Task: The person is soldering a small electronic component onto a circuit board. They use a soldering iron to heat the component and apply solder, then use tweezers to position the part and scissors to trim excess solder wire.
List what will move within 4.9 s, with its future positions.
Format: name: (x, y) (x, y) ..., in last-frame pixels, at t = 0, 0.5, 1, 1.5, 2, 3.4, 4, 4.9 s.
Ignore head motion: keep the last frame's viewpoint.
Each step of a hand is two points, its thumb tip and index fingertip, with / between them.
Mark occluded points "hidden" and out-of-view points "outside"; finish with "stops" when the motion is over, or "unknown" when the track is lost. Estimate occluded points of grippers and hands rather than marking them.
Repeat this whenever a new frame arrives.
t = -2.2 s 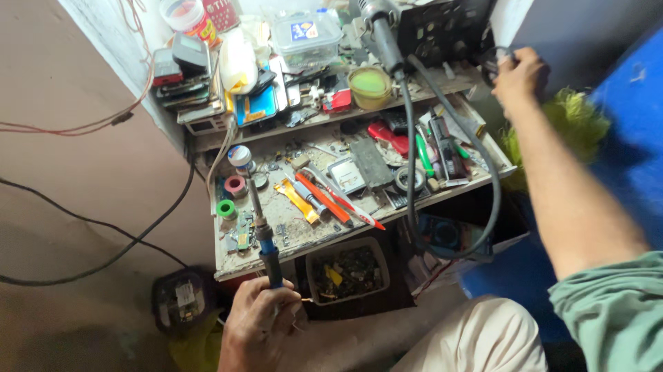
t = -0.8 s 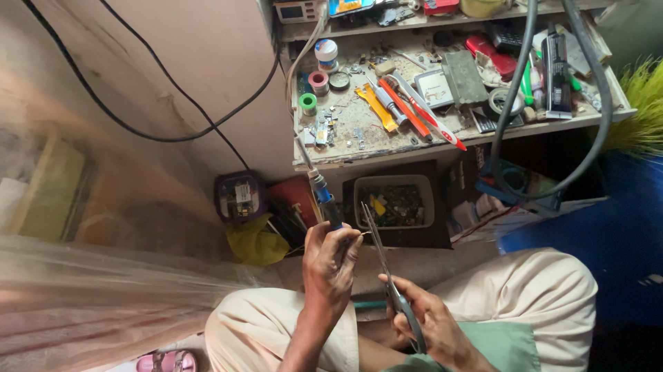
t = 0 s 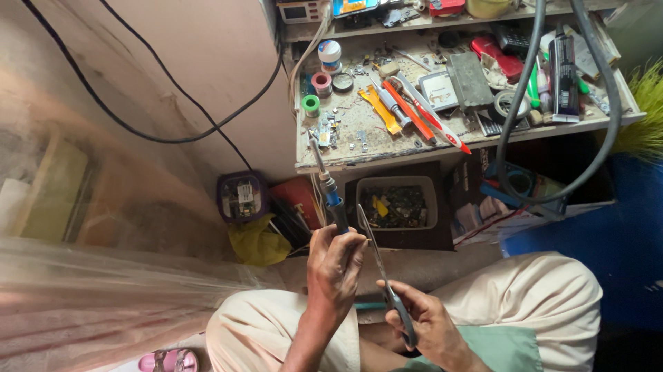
blue soldering iron: (334, 200) (330, 201) (331, 201) (333, 200) (334, 199) (335, 198) (325, 201) (344, 105)
dark-handled scissors: (387, 287) (390, 286) (390, 282) (390, 283) (391, 282) (391, 284) (413, 281) outside
thin white wire: (358, 244) (358, 242) (360, 239) (360, 240) (359, 240) (358, 241) (352, 242) (356, 203)
left hand: (364, 245)/(360, 236) (364, 243)/(358, 234) (364, 243)/(359, 233) (364, 243)/(360, 233) (364, 242)/(360, 234) (363, 244)/(360, 235) (354, 245)/(351, 236) (365, 167)/(360, 157)
right hand: (387, 318)/(379, 284) (401, 319)/(377, 286) (403, 311)/(378, 282) (396, 312)/(377, 285) (393, 309)/(378, 283) (393, 319)/(381, 284) (409, 322)/(410, 281) outside

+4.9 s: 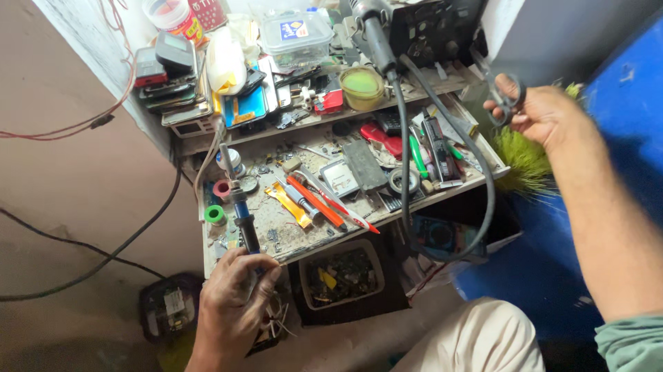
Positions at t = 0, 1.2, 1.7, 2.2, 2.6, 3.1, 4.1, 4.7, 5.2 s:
blue soldering iron: (243, 217) (253, 219) (308, 246) (330, 229) (330, 239) (316, 227) (340, 228) (340, 221) (345, 223)
thin white wire: (271, 313) (274, 290) (230, 324) (257, 275) (274, 246) (280, 251) hidden hidden hidden
left hand: (276, 272)/(269, 264) (280, 268)/(275, 261) (314, 314)/(309, 300) (270, 246)/(263, 237) (275, 246)/(270, 237) (284, 260)/(280, 246) (278, 246)/(271, 239) stops
right hand: (502, 76)/(497, 90) (413, 154)/(415, 137) (320, 280)/(302, 260) (339, 246)/(342, 218) (334, 252)/(332, 231) (306, 251)/(310, 231) (342, 232)/(340, 214) (347, 220)/(345, 220) (349, 221)/(347, 223)

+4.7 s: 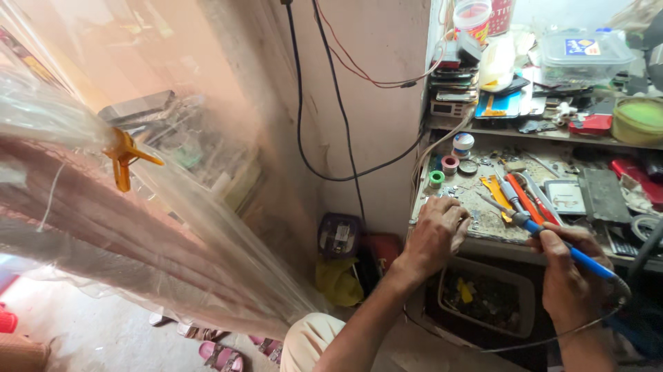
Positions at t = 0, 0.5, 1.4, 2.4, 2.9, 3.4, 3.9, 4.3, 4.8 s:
blue soldering iron: (541, 232) (548, 236) (552, 254) (548, 256) (546, 255) (545, 254) (548, 257) (551, 257) (544, 258)
right hand: (550, 235)/(546, 234) (555, 236)/(549, 237) (555, 248)/(557, 255) (551, 247)/(556, 259) (549, 248)/(555, 254) (548, 248)/(552, 253) (547, 248)/(553, 255) (551, 248)/(556, 255) (541, 252)/(547, 255)

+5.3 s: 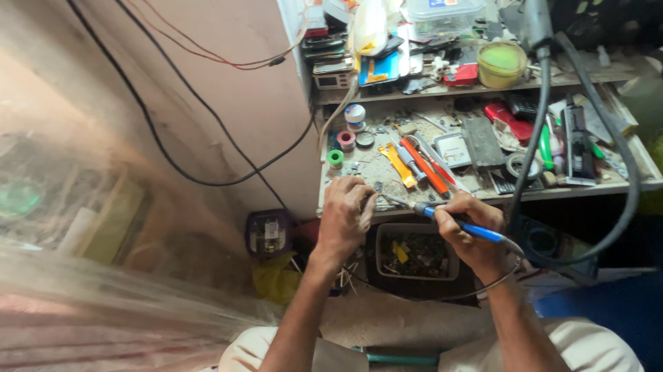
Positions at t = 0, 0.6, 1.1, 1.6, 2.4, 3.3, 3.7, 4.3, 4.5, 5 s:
right hand: (441, 213)/(446, 213) (442, 213)/(448, 213) (447, 217)/(451, 200) (440, 218)/(444, 211) (439, 219)/(441, 213) (436, 223)/(442, 219) (435, 223)/(441, 219) (439, 221)/(442, 215) (447, 221)/(451, 210) (438, 224)/(441, 217)

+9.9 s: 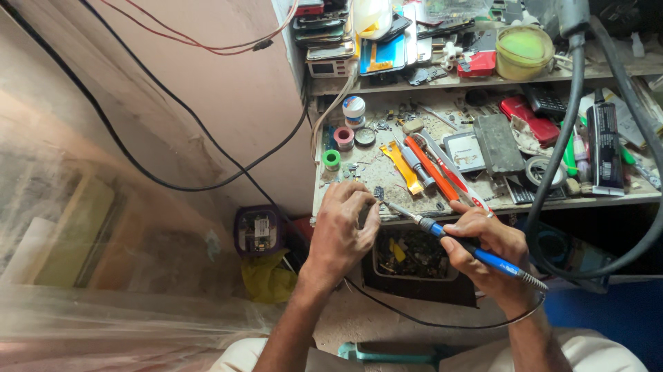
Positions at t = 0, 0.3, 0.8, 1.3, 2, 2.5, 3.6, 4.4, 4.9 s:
left hand: (376, 208)/(373, 202) (375, 208)/(371, 201) (376, 208)/(371, 201) (377, 210)/(372, 204) (376, 208)/(371, 202) (376, 209)/(369, 204) (374, 210)/(369, 174) (372, 216)/(364, 179) (372, 215)/(365, 211)

